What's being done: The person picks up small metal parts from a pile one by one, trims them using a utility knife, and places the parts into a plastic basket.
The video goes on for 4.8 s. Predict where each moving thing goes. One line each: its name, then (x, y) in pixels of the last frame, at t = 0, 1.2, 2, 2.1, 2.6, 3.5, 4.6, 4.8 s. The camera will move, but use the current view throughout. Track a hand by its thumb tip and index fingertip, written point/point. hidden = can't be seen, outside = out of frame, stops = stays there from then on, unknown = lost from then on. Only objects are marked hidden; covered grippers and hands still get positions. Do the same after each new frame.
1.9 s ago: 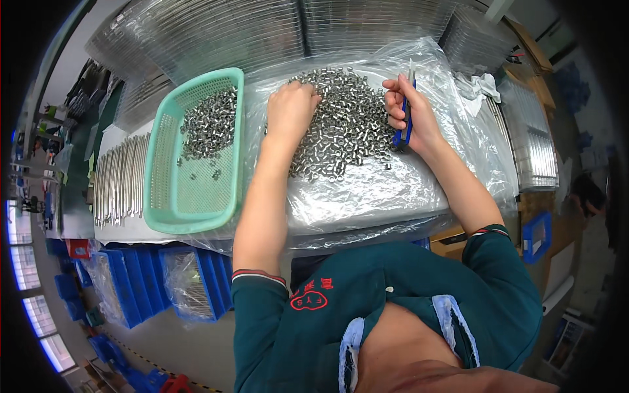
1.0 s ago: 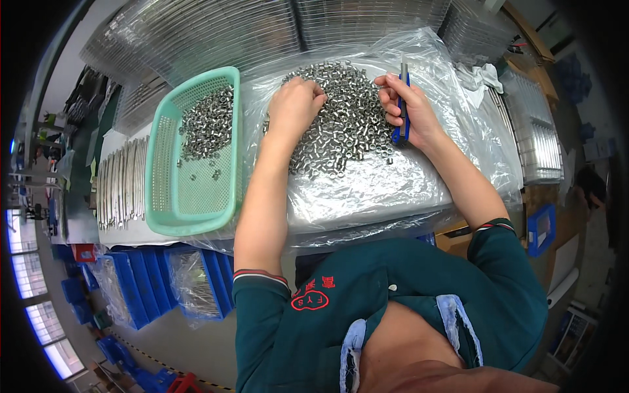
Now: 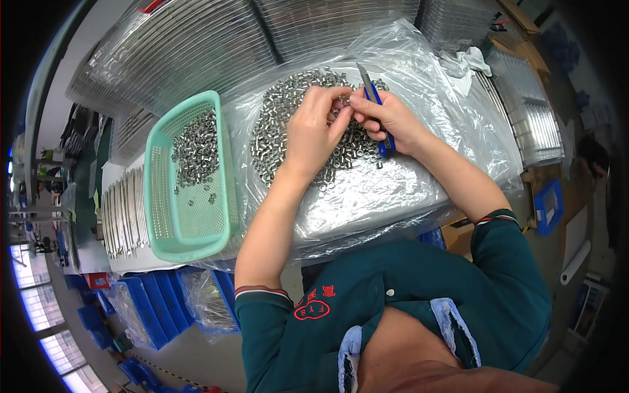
small curved metal part: (347, 100) (350, 95) (353, 100) (351, 100) (326, 85) hidden hidden hidden
left hand: (349, 104)/(345, 95) (347, 104)/(345, 92) (347, 106)/(344, 93) (346, 106)/(345, 94) (319, 89)/(316, 79) (322, 112)/(312, 106) (322, 99)/(319, 98) (306, 86)/(304, 80)
right hand: (355, 94)/(349, 104) (358, 95)/(358, 104) (358, 95)/(354, 100) (356, 98)/(353, 105) (358, 92)/(340, 104) (367, 80)/(354, 95) (358, 90)/(346, 104) (358, 90)/(344, 106)

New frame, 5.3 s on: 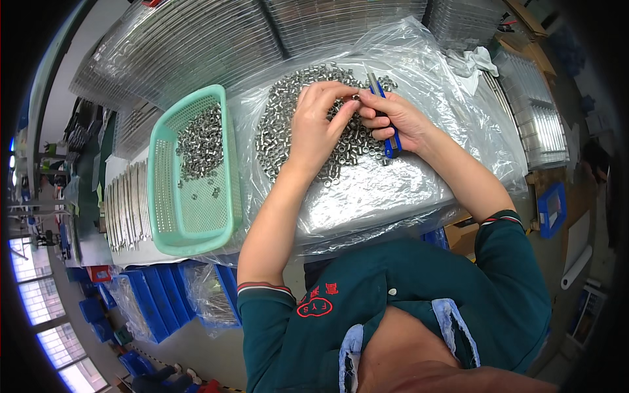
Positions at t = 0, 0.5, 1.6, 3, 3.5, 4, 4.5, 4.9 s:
small curved metal part: hidden hidden hidden hidden hidden (343, 92) (358, 94) (356, 93)
left hand: (354, 104)/(352, 94) (352, 102)/(349, 89) (211, 91)/(231, 72) (318, 105)/(320, 98) (325, 105)/(324, 99) (337, 98)/(334, 88) (337, 93)/(333, 87) (346, 96)/(342, 87)
right hand: (363, 92)/(363, 104) (361, 93)/(357, 98) (366, 88)/(347, 98) (369, 81)/(358, 97) (370, 81)/(355, 96) (362, 91)/(349, 96) (363, 88)/(351, 101) (364, 88)/(355, 103)

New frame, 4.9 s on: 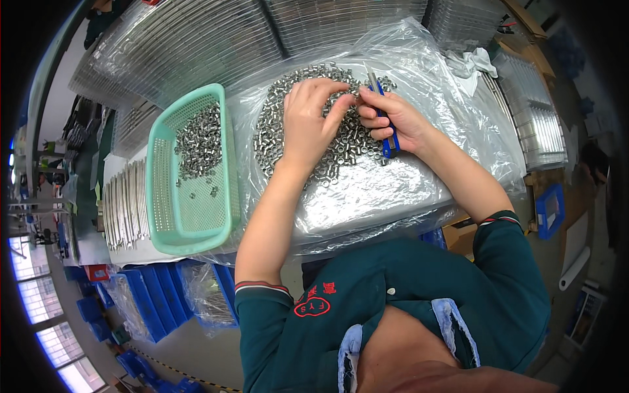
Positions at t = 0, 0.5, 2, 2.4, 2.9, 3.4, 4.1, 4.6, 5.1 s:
blue utility knife: (380, 109) (380, 108) (381, 108) (382, 94) (380, 92) (388, 83) (387, 98) (394, 93) (393, 99)
small curved metal part: (356, 93) (356, 96) (352, 90) (336, 83) (337, 85) (334, 83) (337, 87) hidden hidden
left hand: (345, 96)/(341, 87) (352, 102)/(351, 90) (347, 95)/(347, 84) (333, 86)/(334, 77) (334, 90)/(331, 82) (328, 85)/(330, 79) (332, 86)/(329, 71) (241, 71)/(267, 60) (312, 114)/(301, 108)
right hand: (363, 88)/(355, 103) (363, 93)/(364, 103) (363, 89)/(354, 102) (374, 84)/(369, 76) (369, 93)/(367, 82) (374, 88)/(374, 73) (377, 75)/(361, 85) (387, 67)/(371, 78) (382, 71)/(364, 86)

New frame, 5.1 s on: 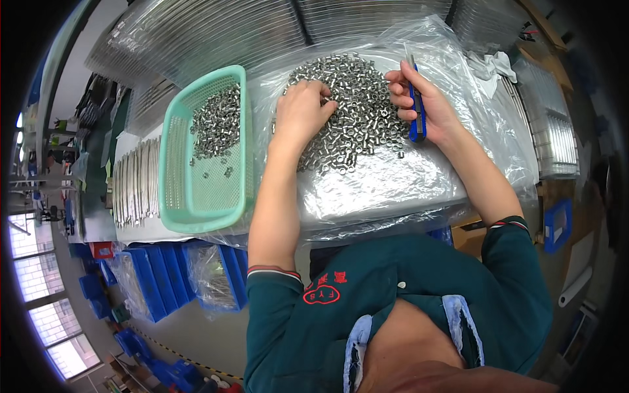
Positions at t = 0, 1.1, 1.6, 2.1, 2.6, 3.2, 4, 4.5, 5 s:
blue utility knife: (415, 93) (403, 101) (404, 103) (401, 102) (391, 101) (389, 101) (388, 102) (390, 102) (394, 105)
small curved metal part: hidden (378, 89) (381, 84) (375, 85) (361, 85) (357, 84) (355, 86) (356, 83) (362, 86)
left hand: (332, 102)/(322, 95) (375, 94)/(374, 82) (358, 82)/(356, 77) (374, 93)/(372, 84) (355, 89)/(357, 83) (348, 85)/(352, 77) (350, 88)/(350, 79) (348, 86)/(350, 81) (360, 92)/(359, 83)
right hand: (405, 64)/(387, 77) (383, 84)/(381, 93) (387, 79)/(374, 93) (383, 84)/(383, 96) (368, 87)/(369, 99) (365, 83)/(367, 99) (364, 85)/(367, 102) (364, 86)/(370, 105) (370, 85)/(368, 98)

